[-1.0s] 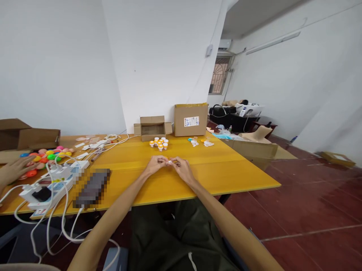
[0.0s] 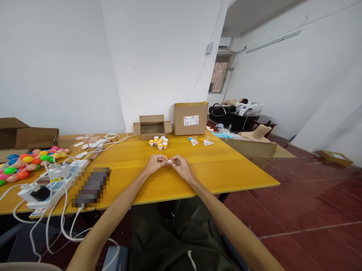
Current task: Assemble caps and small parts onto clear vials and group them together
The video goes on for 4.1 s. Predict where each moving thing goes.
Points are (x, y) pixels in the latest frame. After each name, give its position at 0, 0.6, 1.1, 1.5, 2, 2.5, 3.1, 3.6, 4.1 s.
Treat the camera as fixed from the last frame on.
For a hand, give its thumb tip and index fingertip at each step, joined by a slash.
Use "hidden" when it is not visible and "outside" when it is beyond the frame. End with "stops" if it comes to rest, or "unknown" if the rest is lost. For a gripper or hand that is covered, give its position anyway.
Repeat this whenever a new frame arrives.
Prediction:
left hand: (170, 164)/(167, 162) (170, 164)/(168, 162) (168, 163)/(167, 162) (169, 163)/(167, 162) (171, 164)/(168, 163) (172, 165)/(167, 163) (172, 165)/(166, 164) (171, 164)/(168, 164) (163, 160)/(166, 154)

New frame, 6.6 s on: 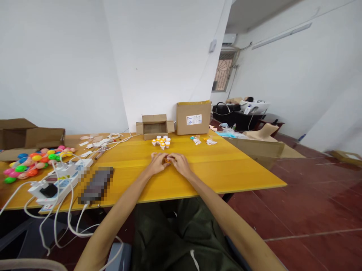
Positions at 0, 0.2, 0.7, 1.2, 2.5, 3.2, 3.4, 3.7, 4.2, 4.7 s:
left hand: (168, 163)/(170, 158) (169, 163)/(170, 158) (168, 163)/(170, 159) (168, 163)/(170, 159) (169, 163)/(170, 159) (167, 163)/(169, 159) (166, 163)/(169, 158) (165, 162)/(168, 157) (166, 162)/(168, 157) (170, 157)/(168, 150)
right hand: (168, 158)/(165, 160) (167, 158)/(165, 160) (167, 158)/(165, 160) (167, 158)/(165, 160) (167, 159)/(165, 160) (169, 155)/(166, 157) (170, 157)/(166, 158) (170, 161)/(163, 159) (169, 162)/(164, 159) (171, 154)/(171, 155)

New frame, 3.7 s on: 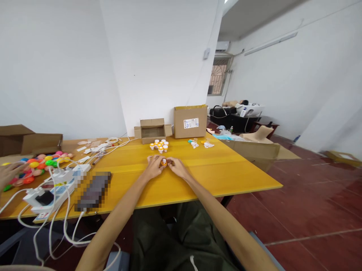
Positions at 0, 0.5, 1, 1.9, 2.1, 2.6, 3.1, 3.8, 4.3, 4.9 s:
left hand: (163, 166)/(167, 161) (165, 166)/(166, 161) (168, 161)/(167, 154) stops
right hand: (168, 165)/(161, 163) (167, 166)/(162, 163) (169, 158)/(170, 159) (166, 160)/(166, 159) (166, 159)/(166, 159) stops

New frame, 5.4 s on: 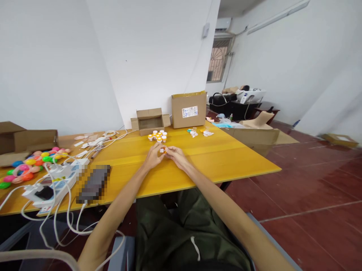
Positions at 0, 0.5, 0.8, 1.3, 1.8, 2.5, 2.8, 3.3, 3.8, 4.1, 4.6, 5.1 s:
clear vial cover with white top: hidden (153, 152) (154, 150) (156, 147) (160, 150) (161, 152) (162, 152) (161, 152) (160, 151) stops
left hand: (165, 153)/(168, 148) (155, 157)/(157, 148) (157, 154)/(157, 150) (158, 146)/(159, 143) (162, 150)/(160, 145) (164, 156)/(163, 152) (165, 156)/(163, 152) (166, 160)/(165, 153) (163, 155)/(161, 149) stops
right hand: (164, 150)/(165, 150) (167, 146)/(168, 147) (163, 149)/(163, 149) (159, 159)/(159, 153) (158, 159)/(160, 157) (159, 160)/(160, 158) (163, 158)/(161, 153) (162, 154)/(158, 152) (164, 152)/(163, 150) stops

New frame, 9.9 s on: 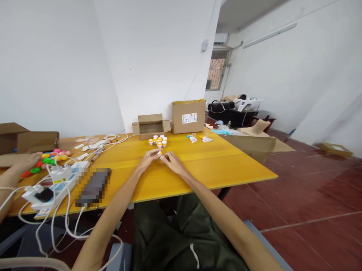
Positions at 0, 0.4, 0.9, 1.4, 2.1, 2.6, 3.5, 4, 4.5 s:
orange vial base: (159, 155) (159, 155) (159, 154) (155, 154) (151, 148) (153, 147) (140, 150) stops
clear vial cover with white top: (159, 153) (159, 153) (159, 153) (155, 151) (151, 146) (153, 145) (140, 148) stops
bunch of white and orange vials: (158, 141) (158, 141) (158, 141) (158, 141) (158, 142) (156, 142) (143, 144) stops
left hand: (162, 155)/(163, 150) (162, 155)/(163, 150) (162, 156)/(162, 151) (158, 154)/(157, 149) (155, 152)/(146, 139) (160, 152)/(152, 136) (147, 153)/(136, 138) (157, 154)/(154, 142) (159, 157)/(163, 149)
right hand: (160, 158)/(161, 160) (159, 160)/(162, 158) (160, 158)/(160, 160) (159, 161)/(162, 156) (160, 136)/(162, 135) (153, 136)/(153, 137) (156, 133)/(153, 137) (202, 133)/(202, 132) unknown

